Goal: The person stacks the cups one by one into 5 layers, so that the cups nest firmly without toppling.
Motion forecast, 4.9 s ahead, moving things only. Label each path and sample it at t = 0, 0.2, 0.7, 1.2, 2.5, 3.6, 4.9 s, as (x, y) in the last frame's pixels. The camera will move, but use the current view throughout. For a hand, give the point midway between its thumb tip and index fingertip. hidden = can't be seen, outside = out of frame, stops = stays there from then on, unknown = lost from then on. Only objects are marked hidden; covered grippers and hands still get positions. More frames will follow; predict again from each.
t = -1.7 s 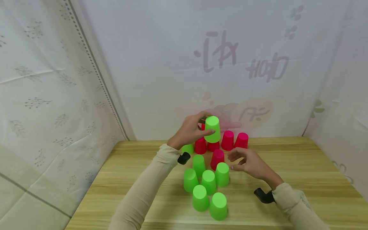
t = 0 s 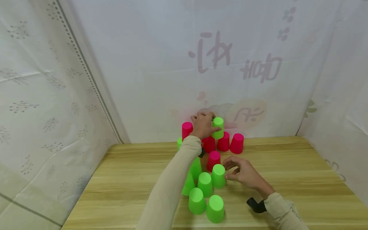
green plastic cup: (219, 176) (219, 176) (219, 176) (218, 176) (233, 149) (232, 130) (231, 130)
green plastic cup: (189, 184) (189, 184) (189, 184) (189, 184) (189, 184) (186, 184) (178, 175)
left hand: (214, 124) (213, 125) (212, 121) (199, 113) (180, 178) (183, 182) (176, 169)
right hand: (219, 172) (219, 172) (216, 172) (214, 173) (231, 144) (229, 124) (238, 135)

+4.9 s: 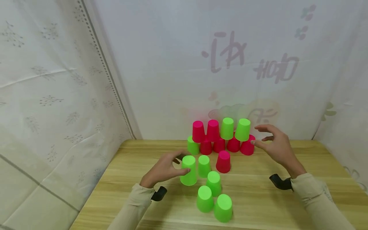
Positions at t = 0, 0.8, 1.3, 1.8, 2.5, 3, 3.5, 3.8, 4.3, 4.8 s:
green plastic cup: (189, 171) (196, 138) (203, 118) (204, 115) stops
green plastic cup: (223, 208) (223, 208) (223, 208) (222, 210) (221, 210) (222, 210) (223, 209) (225, 203) (230, 185) (230, 160)
left hand: (186, 165) (193, 133) (198, 112) (200, 108) (202, 108) (197, 111) (187, 123) (189, 145) (198, 181) (200, 193)
right hand: (249, 135) (224, 202) (221, 205) (217, 208) (216, 208) (216, 208) (218, 206) (222, 199) (227, 179) (227, 155)

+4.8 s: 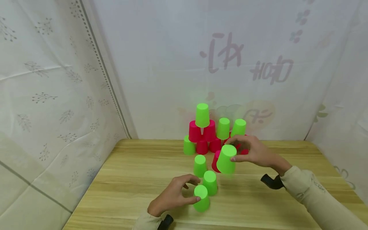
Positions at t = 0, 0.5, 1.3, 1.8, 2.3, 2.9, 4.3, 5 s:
green plastic cup: (227, 159) (226, 138) (220, 114) stops
green plastic cup: (201, 198) (201, 198) (202, 199) (201, 200) (200, 195) (210, 152) (238, 110) (236, 113)
left hand: (196, 192) (197, 195) (199, 198) (198, 199) (197, 193) (207, 149) (234, 105) (231, 108)
right hand: (224, 154) (222, 132) (216, 108) (214, 106) (216, 105) (234, 113) (207, 179) (209, 180)

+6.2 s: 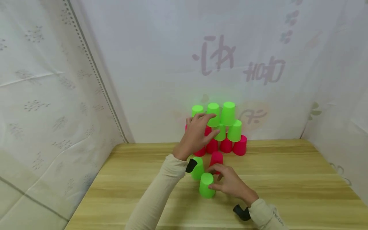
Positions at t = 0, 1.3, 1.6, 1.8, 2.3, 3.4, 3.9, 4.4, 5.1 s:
green plastic cup: (207, 185) (211, 166) (213, 152) (213, 146) (219, 118) (219, 97) (220, 96) stops
green plastic cup: (198, 169) (197, 168) (197, 169) (197, 169) (197, 170) (197, 170) (197, 170) (194, 153) (197, 106)
left hand: (214, 124) (195, 164) (195, 164) (194, 165) (194, 165) (194, 165) (194, 165) (190, 148) (193, 100)
right hand: (203, 181) (209, 162) (209, 148) (210, 140) (216, 110) (216, 88) (217, 86) (226, 93) (218, 147)

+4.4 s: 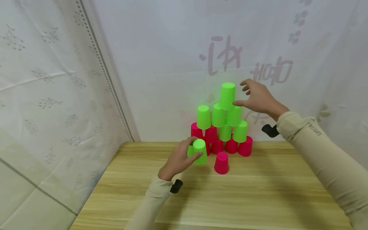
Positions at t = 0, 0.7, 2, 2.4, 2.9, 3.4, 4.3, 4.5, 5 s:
green plastic cup: (200, 152) (204, 105) (210, 96) stops
pink plastic cup: (221, 163) (221, 163) (223, 160) (223, 161) (223, 158) (221, 151) (224, 115) (223, 108) (219, 80)
left hand: (196, 147) (200, 99) (205, 89) (202, 93) (185, 116) (192, 154) (192, 170) (191, 170) (189, 171)
right hand: (233, 93) (224, 147) (219, 156) (218, 156) (218, 152) (218, 146) (221, 107) (221, 97) (218, 67)

